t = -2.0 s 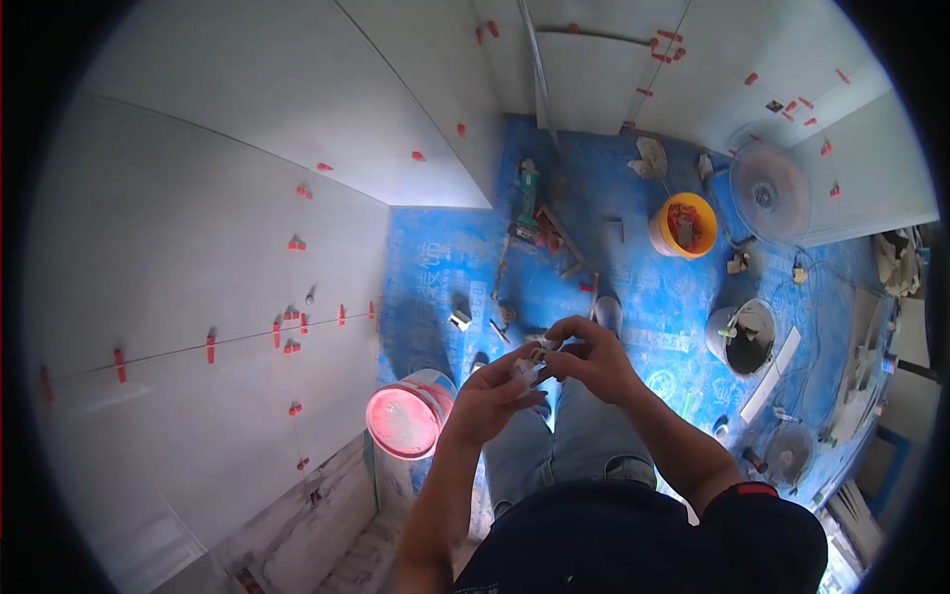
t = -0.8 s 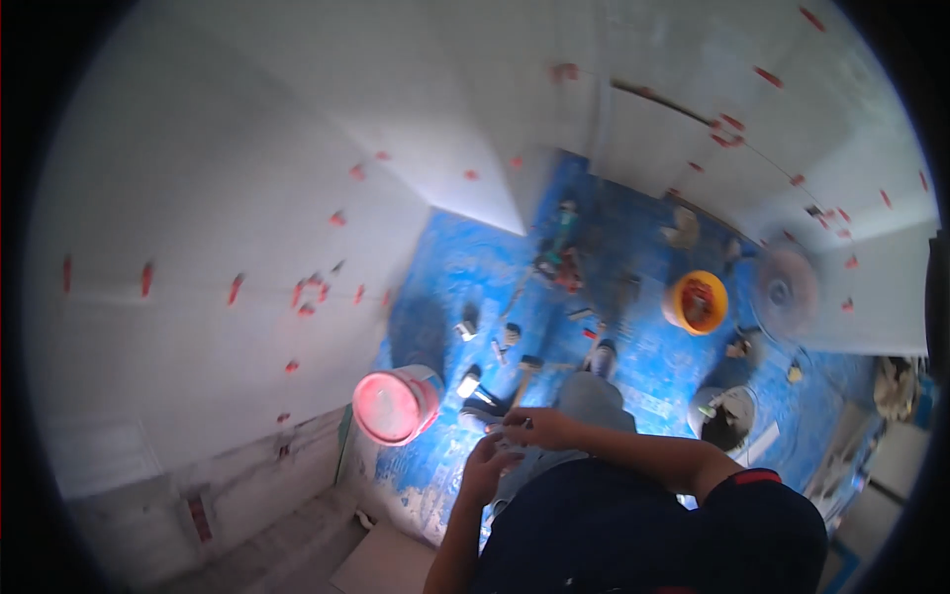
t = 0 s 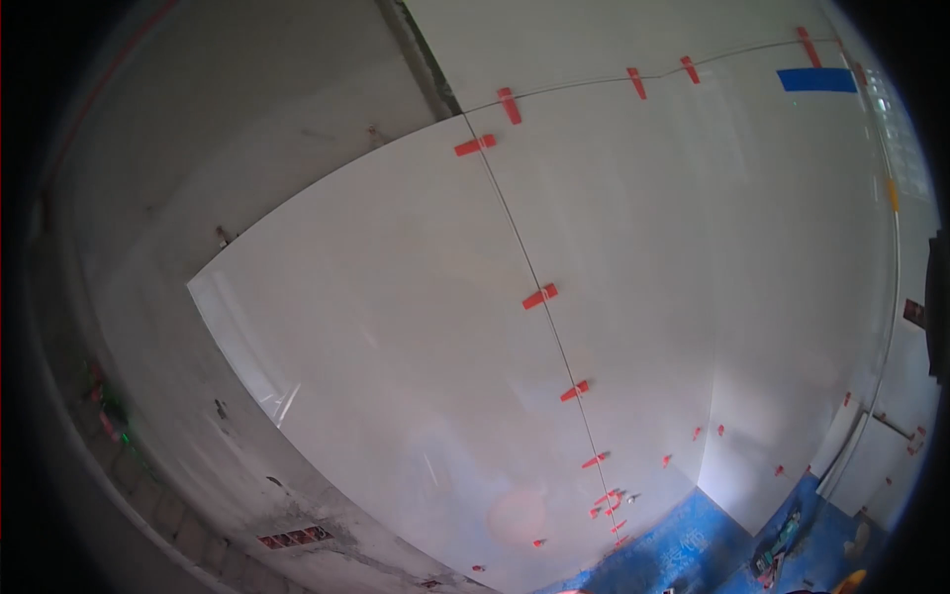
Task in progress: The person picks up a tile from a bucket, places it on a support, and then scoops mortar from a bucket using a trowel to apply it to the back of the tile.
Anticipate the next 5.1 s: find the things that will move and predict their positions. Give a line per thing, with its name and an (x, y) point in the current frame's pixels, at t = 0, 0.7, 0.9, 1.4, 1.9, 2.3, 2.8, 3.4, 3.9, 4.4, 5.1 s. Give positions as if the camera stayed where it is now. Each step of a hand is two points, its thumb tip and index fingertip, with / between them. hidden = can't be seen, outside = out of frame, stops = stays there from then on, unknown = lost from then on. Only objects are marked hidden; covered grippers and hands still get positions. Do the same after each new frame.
white leveling clip: hidden hidden hidden hidden hidden hidden (303, 169) (275, 205) stops
left hand: outside outside/(554, 591) outside outside outside outside/(461, 589) outside outside outside outside outside
right hand: outside (445, 116)/(445, 115) (439, 120)/(435, 120) (450, 120)/(443, 121) (432, 477)/(428, 468) (472, 585)/(469, 577) (318, 163)/(316, 159) (301, 234)/(282, 202) outside (214, 263)/(215, 261) (222, 249)/(223, 250)

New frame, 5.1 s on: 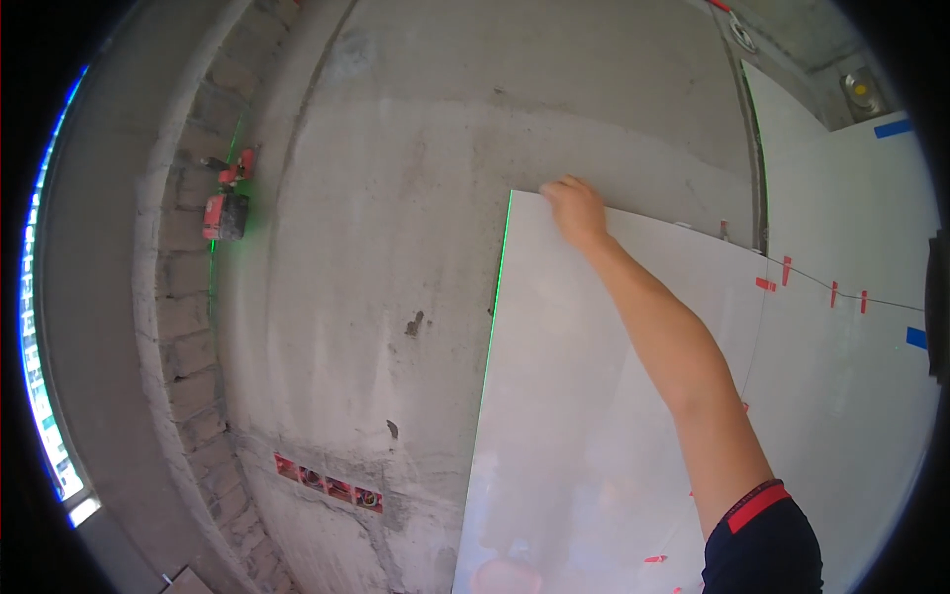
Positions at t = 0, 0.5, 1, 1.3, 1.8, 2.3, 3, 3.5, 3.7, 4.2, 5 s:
right hand: (554, 195)/(551, 196) (541, 206)/(547, 190) outside outside outside outside unknown

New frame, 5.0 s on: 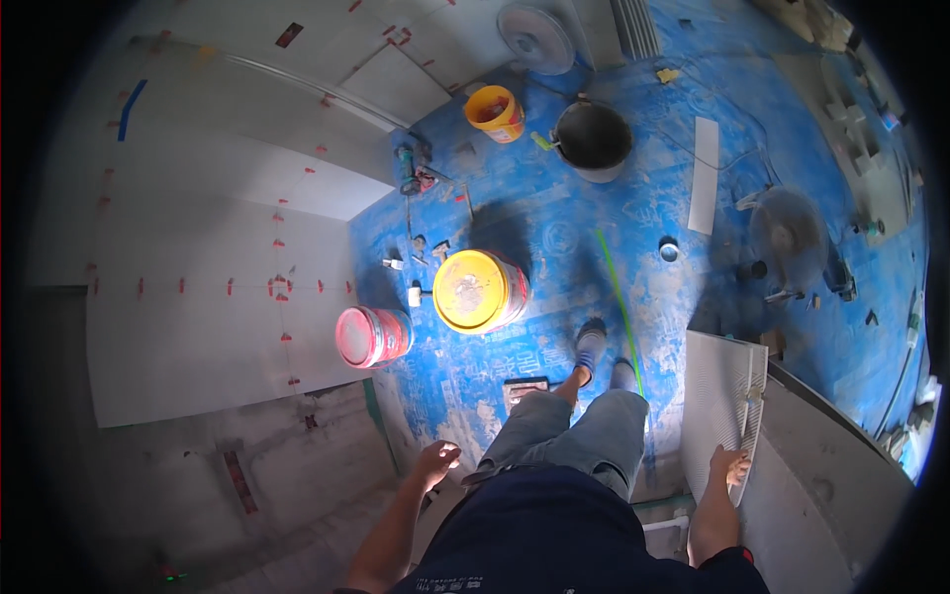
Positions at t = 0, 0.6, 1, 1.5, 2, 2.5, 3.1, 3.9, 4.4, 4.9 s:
large ribbed beige tile: (720, 413) (698, 421) (701, 409) (680, 348) (618, 268) (521, 226) (467, 219) (331, 235) (316, 288) (348, 331)
left hand: (458, 450)/(456, 448) (460, 455)/(457, 456) (470, 451)/(469, 453) (484, 441)/(487, 442) (409, 407)/(416, 408) (468, 450)/(475, 452) (426, 405)/(431, 403) (402, 315)/(424, 319) (362, 350)/(376, 346) (363, 392)/(368, 389)
right hand: (719, 447)/(746, 454) (697, 465)/(705, 462) (702, 462)/(709, 462) (689, 435)/(702, 435) (652, 350)/(671, 338) (566, 267)/(579, 247) (477, 221)/(493, 210) (285, 236)/(298, 225) (257, 290)/(270, 281) (296, 326)/(308, 321)

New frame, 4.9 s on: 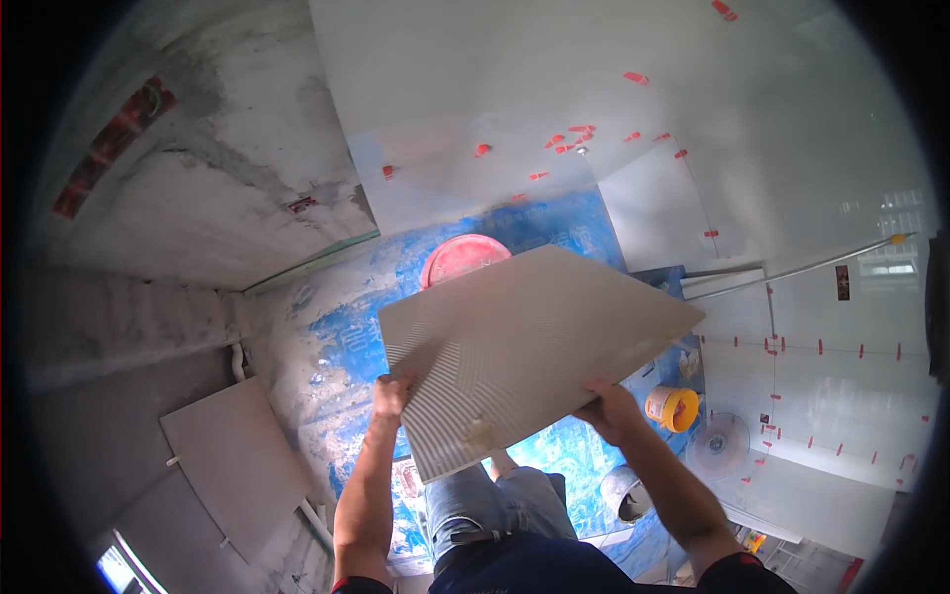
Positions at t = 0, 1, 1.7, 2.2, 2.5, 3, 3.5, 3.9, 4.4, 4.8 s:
large ribbed beige tile: (520, 349) (499, 364) (486, 366) stops
grey mortar bucket: (628, 493) (628, 493) (628, 493) (628, 493) (627, 500) (626, 499) (628, 493) (587, 487) (483, 499) (469, 497)
green-handled trowel: (647, 481) (647, 481) (647, 481) (647, 481) (647, 481) (639, 481) (630, 468) (559, 495) (469, 473) (462, 469)
left hand: (418, 374)/(422, 376) (406, 442)/(407, 457) (414, 466)/(408, 476) (484, 525)/(480, 528) (492, 563)/(487, 564) (526, 581)/(519, 585) (531, 576)/(526, 578) (530, 568)/(527, 567) (534, 574)/(533, 572) (548, 565)/(545, 563)
right hand: (589, 385)/(582, 379) (527, 463)/(524, 457) (532, 566)/(528, 568) (622, 517)/(621, 518) (653, 494)/(659, 484) (646, 516)/(647, 522) (637, 499)/(637, 504) (599, 513)/(601, 514) (504, 513)/(508, 520) (529, 516)/(531, 511)

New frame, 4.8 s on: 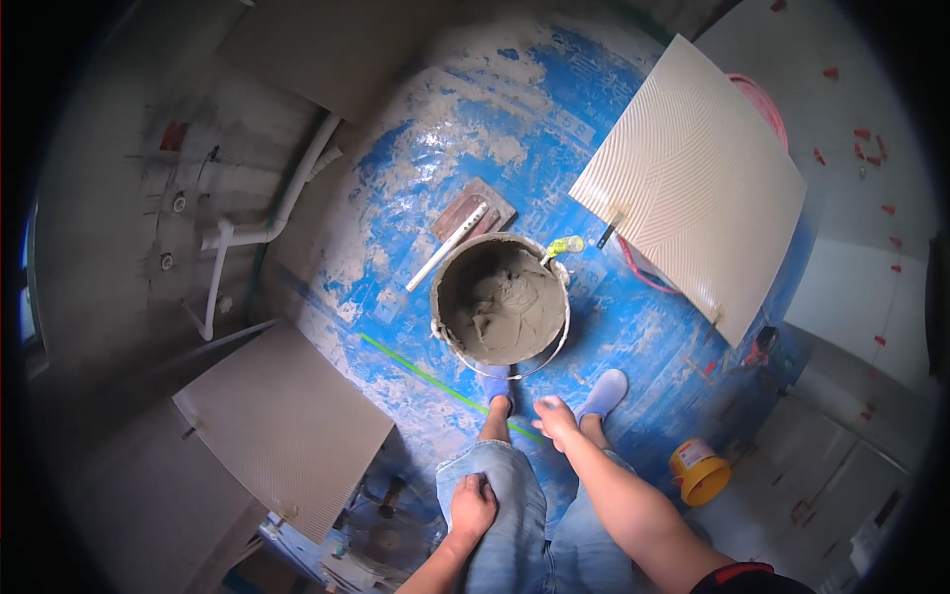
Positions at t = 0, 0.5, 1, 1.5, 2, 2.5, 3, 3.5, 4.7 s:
grey mortar bucket: (500, 301) (497, 298) (485, 299) (467, 301) (467, 301) (467, 301) (466, 286) (471, 260) (488, 248)
green-handled trowel: (558, 249) (558, 249) (558, 249) (537, 306) (545, 288) (542, 273) (564, 270) (569, 287) (574, 252)
notched trowel with white handle: (471, 218) (471, 218) (471, 218) (471, 218) (464, 194) (386, 309) stops
left hand: (487, 485)/(483, 479) (528, 364)/(529, 362) (494, 360)/(492, 353) (388, 311)/(378, 296) (399, 249)/(392, 242) (392, 355)/(394, 343) (402, 323)/(408, 313) (389, 277)/(397, 269) (399, 269)/(403, 267)
right hand: (534, 400)/(537, 399) (642, 414)/(639, 410) (598, 346)/(599, 333) (551, 331)/(549, 318) (559, 315)/(561, 310) (563, 316)/(570, 301) (590, 305)/(594, 293) (578, 346)/(576, 325) (586, 294)/(582, 273)

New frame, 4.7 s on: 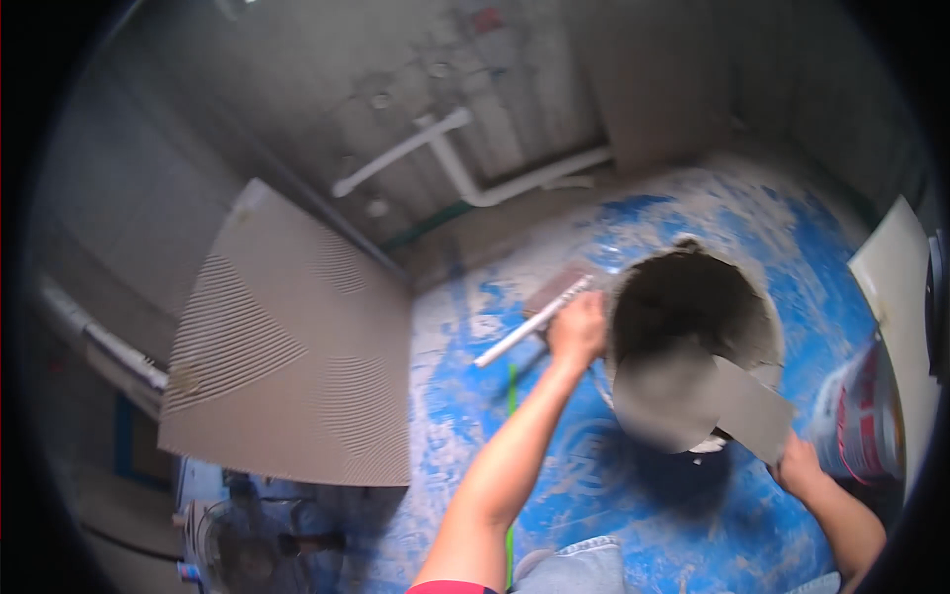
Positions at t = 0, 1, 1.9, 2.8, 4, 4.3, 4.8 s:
grey mortar bucket: (693, 346) (701, 371) (706, 382) (727, 395) (739, 399) (741, 413) (746, 419)
green-handled trowel: (760, 419) (803, 424) (842, 371) (791, 424) (776, 331) (766, 402) (759, 360)
left hand: (589, 296)/(588, 306) (667, 261)/(651, 272) (697, 269)/(678, 275) (748, 290)/(733, 291) (783, 294)/(763, 292) (784, 309)/(766, 312) (775, 330)/(756, 334)
right hand: (767, 463)/(777, 430) (807, 472)/(809, 492) (835, 439)/(856, 426) (795, 460)/(811, 471) (786, 385)/(806, 370) (767, 412)/(777, 432) (777, 418)/(777, 416)

